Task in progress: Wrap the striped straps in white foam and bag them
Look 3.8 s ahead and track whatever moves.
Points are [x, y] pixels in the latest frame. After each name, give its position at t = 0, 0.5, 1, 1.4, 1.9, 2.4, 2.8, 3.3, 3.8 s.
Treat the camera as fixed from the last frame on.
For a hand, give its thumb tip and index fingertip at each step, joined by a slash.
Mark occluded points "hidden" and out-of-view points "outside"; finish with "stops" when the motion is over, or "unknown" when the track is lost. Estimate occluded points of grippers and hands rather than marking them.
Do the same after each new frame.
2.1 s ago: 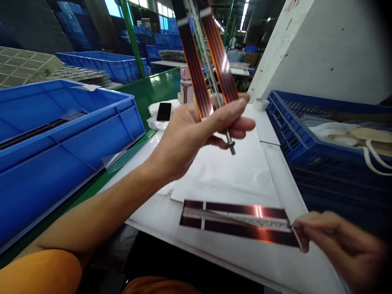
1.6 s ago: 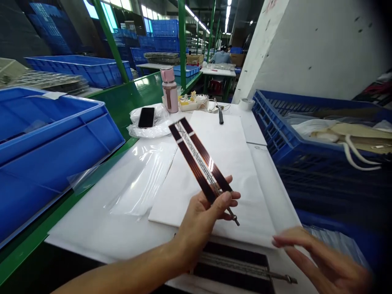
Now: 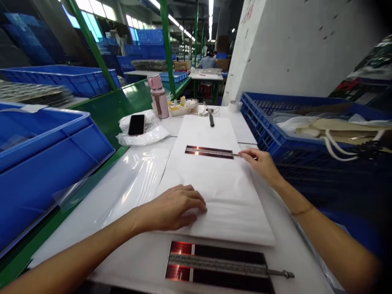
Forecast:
white foam sheet: [214, 180] [214, 180] [201, 176] [209, 188] [209, 193] [219, 174] [208, 159] [209, 170] [209, 177]
left hand: [195, 217]/[210, 215] [190, 205]/[201, 211] [189, 207]/[199, 201] [174, 183]/[177, 183] [152, 215]/[162, 218] [164, 147]/[161, 152] [191, 121]/[188, 123] [190, 126]/[187, 126] [190, 125]/[187, 125]
right hand: [241, 156]/[238, 157] [193, 229]/[188, 231] [194, 211]/[190, 218] [247, 196]/[242, 191] unknown

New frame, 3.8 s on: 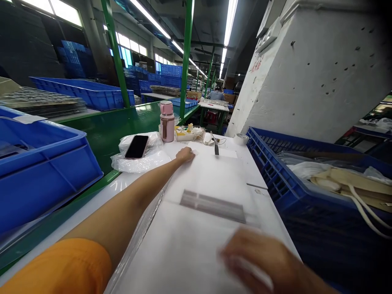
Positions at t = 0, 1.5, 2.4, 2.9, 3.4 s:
dark red striped strap: [213, 207] [216, 192] [215, 216] [214, 236] hidden
white foam sheet: [208, 220] [213, 201] [209, 224] [214, 224] [219, 242]
left hand: [194, 155]/[191, 154] [206, 198]/[205, 183] [181, 212]/[185, 214] [186, 211]/[189, 214] [185, 238]/[195, 231]
right hand: [240, 278]/[221, 270] [230, 199]/[225, 190] [239, 247]/[229, 229] [242, 224]/[236, 227] [252, 254]/[259, 275]

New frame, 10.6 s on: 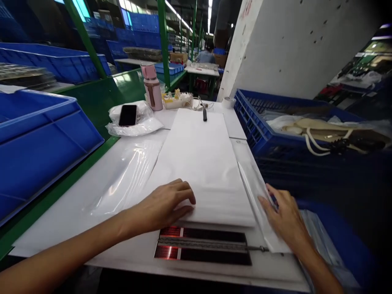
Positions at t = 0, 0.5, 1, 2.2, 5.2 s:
dark red striped strap: [203, 245] [205, 217] [207, 189] [200, 146] [200, 146]
white foam sheet: [262, 200] [249, 177] stops
white foam sheet: [201, 167] [201, 167] [201, 167] [188, 172] [198, 153]
clear plastic bag: [260, 196] [249, 179] stops
left hand: [191, 209]/[196, 208] [186, 203]/[193, 205] [172, 178]/[179, 179] [179, 193]/[188, 200] [181, 117]/[179, 118]

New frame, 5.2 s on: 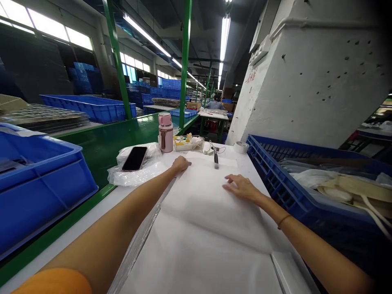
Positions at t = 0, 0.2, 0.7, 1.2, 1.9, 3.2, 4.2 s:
dark red striped strap: [212, 213] [212, 213] [212, 213] [212, 213] [213, 213] [210, 287] hidden
white foam sheet: [208, 216] [207, 218] [208, 220] [207, 227] [208, 228] outside [211, 274]
left hand: [191, 163]/[188, 164] [190, 164]/[186, 164] [190, 165]/[187, 165] [191, 166]/[187, 165] [204, 224]/[204, 205] [171, 257]/[180, 251] [179, 255]/[187, 245]
right hand: [225, 185]/[226, 181] [224, 189]/[227, 190] [231, 192]/[236, 195] unknown

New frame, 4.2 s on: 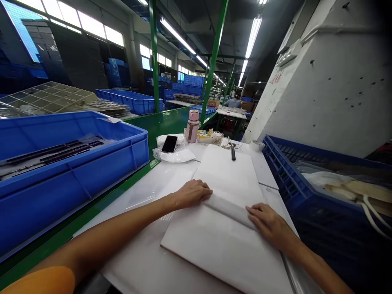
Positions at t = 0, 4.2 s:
left hand: [212, 196]/[215, 195] [201, 221]/[205, 206]

